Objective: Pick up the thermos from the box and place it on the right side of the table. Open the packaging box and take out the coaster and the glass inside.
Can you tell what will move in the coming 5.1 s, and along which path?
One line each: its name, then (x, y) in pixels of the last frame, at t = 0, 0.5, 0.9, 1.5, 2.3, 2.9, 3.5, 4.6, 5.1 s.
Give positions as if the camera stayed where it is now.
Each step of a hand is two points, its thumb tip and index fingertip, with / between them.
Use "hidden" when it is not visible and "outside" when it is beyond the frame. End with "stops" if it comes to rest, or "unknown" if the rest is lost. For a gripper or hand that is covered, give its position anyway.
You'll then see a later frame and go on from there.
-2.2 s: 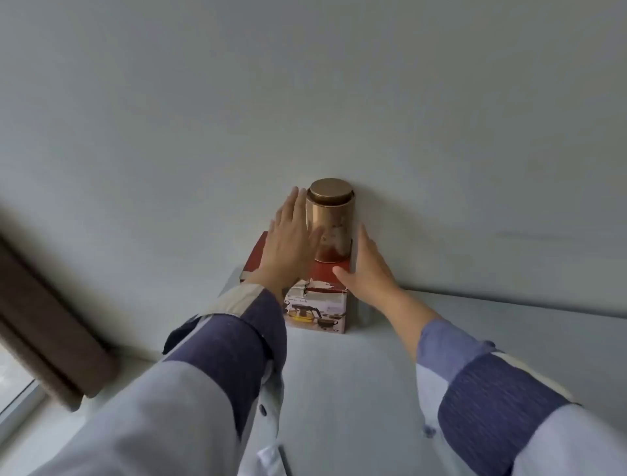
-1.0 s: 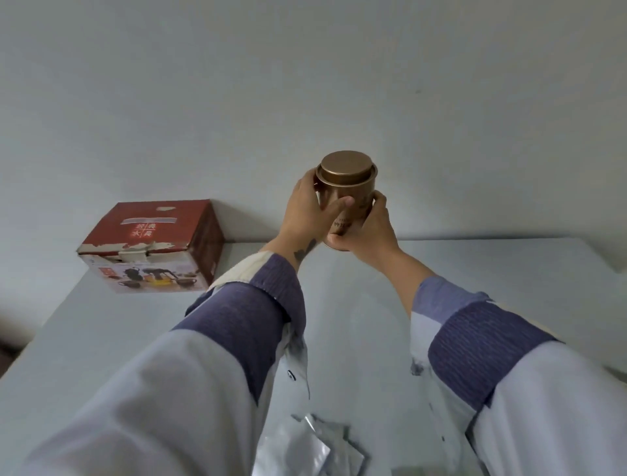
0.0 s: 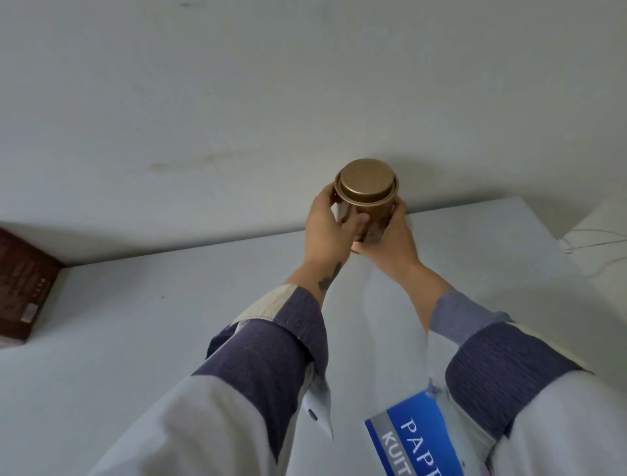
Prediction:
red cardboard packaging box: (24, 290) (24, 290) (24, 290) (24, 290) (13, 286) (3, 303) (41, 293) (1, 315) (22, 311)
left hand: (362, 219)/(340, 184) (344, 229)/(312, 196) (160, 287)/(169, 240) outside outside outside outside outside outside
right hand: (348, 242)/(382, 197) (355, 265)/(412, 217) (235, 301)/(260, 246) outside outside outside outside outside outside/(25, 341)

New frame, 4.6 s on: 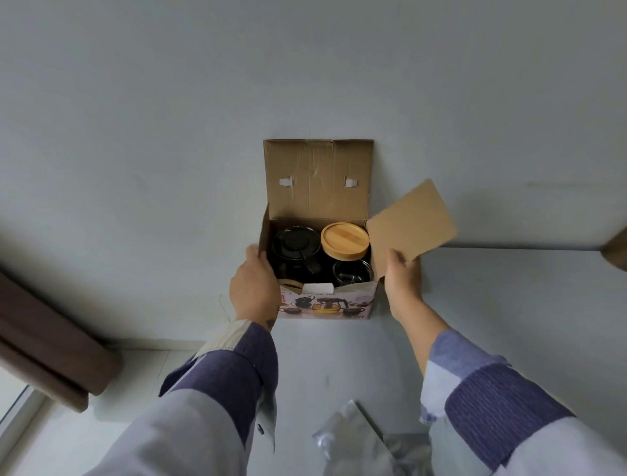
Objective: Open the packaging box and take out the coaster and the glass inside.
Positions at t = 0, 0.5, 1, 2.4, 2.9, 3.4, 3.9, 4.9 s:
red cardboard packaging box: (319, 270) (319, 271) (318, 271) (317, 269) (284, 269) stops
round wooden coaster: (345, 239) (345, 239) (345, 239) (366, 238) (534, 276) (590, 272) (561, 252) (559, 252)
left hand: (259, 252)/(258, 252) (264, 267)/(258, 264) (274, 269)/(269, 268) (282, 261)/(260, 268) (478, 285)/(474, 266) (550, 316)/(530, 295) (545, 319)/(527, 298) (441, 278)/(448, 273)
right hand: (391, 253)/(392, 251) (384, 260)/(406, 287) (359, 231)/(368, 224) (350, 254)/(369, 226) (519, 292)/(532, 262) (580, 283)/(591, 265) (544, 261)/(554, 248) (486, 279)/(478, 261)

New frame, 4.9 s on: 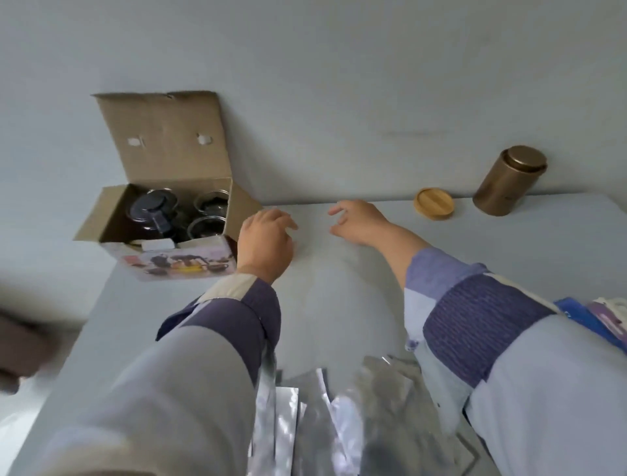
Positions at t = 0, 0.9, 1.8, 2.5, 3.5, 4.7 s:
red cardboard packaging box: (174, 233) (204, 233) (195, 237) (179, 233) stops
round wooden coaster: hidden hidden (129, 230) (256, 206) (381, 210) (380, 207)
left hand: (283, 232)/(296, 227) (102, 239)/(107, 217) (109, 234)/(109, 214) (230, 201)/(239, 187) (332, 267)/(321, 249) (296, 247)/(304, 230)
right hand: (328, 230)/(328, 214) (139, 243)/(136, 237) (140, 226)/(141, 218) (237, 204)/(257, 206) (367, 218)/(390, 205) (340, 242)/(348, 223)

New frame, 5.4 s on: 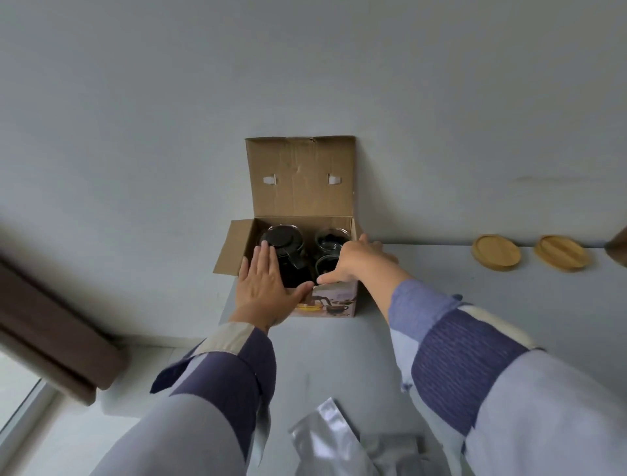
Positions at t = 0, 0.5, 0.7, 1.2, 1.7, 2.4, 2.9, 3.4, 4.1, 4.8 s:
glass cup with black handle: (329, 266) (326, 265) (329, 257) (363, 238) (456, 285) (547, 331) (546, 324) stops
left hand: (309, 279)/(270, 243) (310, 278)/(270, 242) (310, 277)/(271, 241) (311, 279)/(272, 243) (329, 270)/(305, 241) (487, 367)/(443, 324) (474, 360)/(441, 325) (382, 288)/(388, 262) (291, 273)/(270, 245) (292, 274)/(271, 245)
right hand: (316, 281)/(352, 248) (319, 284)/(354, 243) (316, 276)/(354, 240) (342, 250)/(373, 224) (436, 290)/(466, 272) (530, 340)/(561, 319) (526, 335)/(575, 308) (435, 285)/(437, 271) (320, 280)/(326, 278) (325, 278)/(343, 252)

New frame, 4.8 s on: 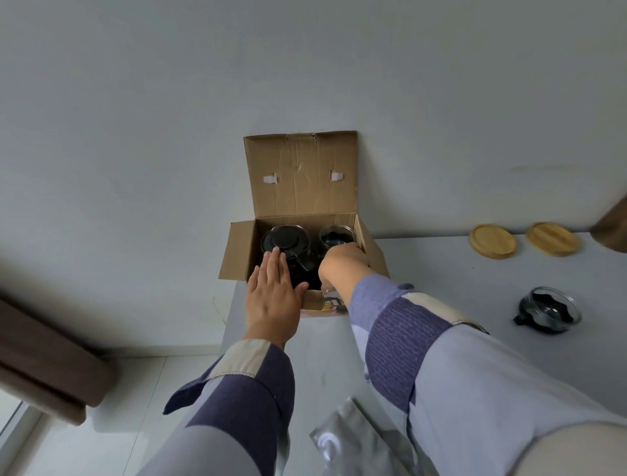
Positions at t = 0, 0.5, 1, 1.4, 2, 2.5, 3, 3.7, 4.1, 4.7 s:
glass cup with black handle: hidden (336, 251) (361, 235) (372, 250) (508, 312) (593, 367) (585, 367) (588, 360) stops
left hand: (304, 275)/(279, 247) (303, 275)/(279, 248) (303, 274)/(279, 248) (303, 274)/(279, 248) (413, 291)/(402, 253) (512, 383)/(470, 333) (509, 383)/(467, 335) (386, 277)/(390, 261) (302, 255)/(289, 229) (299, 252)/(285, 231)
right hand: (335, 277)/(350, 250) (317, 264)/(353, 236) (341, 244)/(377, 213) (348, 252)/(381, 234) (491, 320)/(522, 293) (573, 378)/(603, 354) (568, 382)/(597, 353) (452, 290)/(454, 264) (334, 262)/(355, 236) (325, 255)/(351, 222)

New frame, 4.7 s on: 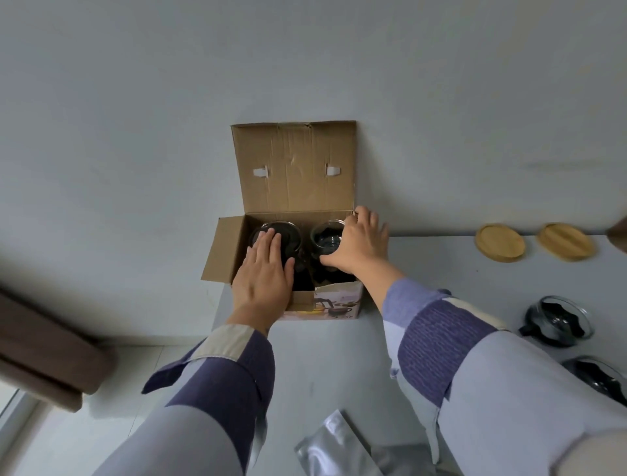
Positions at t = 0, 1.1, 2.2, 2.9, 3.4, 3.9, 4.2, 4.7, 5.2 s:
glass cup with black handle: (329, 238) (511, 257) outside (623, 312) stops
glass cup with black handle: hidden (330, 256) (330, 256) (330, 256) (330, 256) (330, 256) (322, 261) (324, 250) (349, 220)
left hand: (289, 254)/(275, 229) (435, 265)/(423, 237) (513, 359)/(492, 332) (480, 337)/(483, 303) (303, 269)/(299, 239) (282, 271)/(272, 236) stops
right hand: (318, 256)/(348, 220) (483, 272)/(524, 240) (602, 323)/outside outside (379, 270)/(370, 257) (336, 264)/(347, 238) (337, 261)/(349, 254) (334, 258)/(343, 227) (330, 238)/(361, 201)

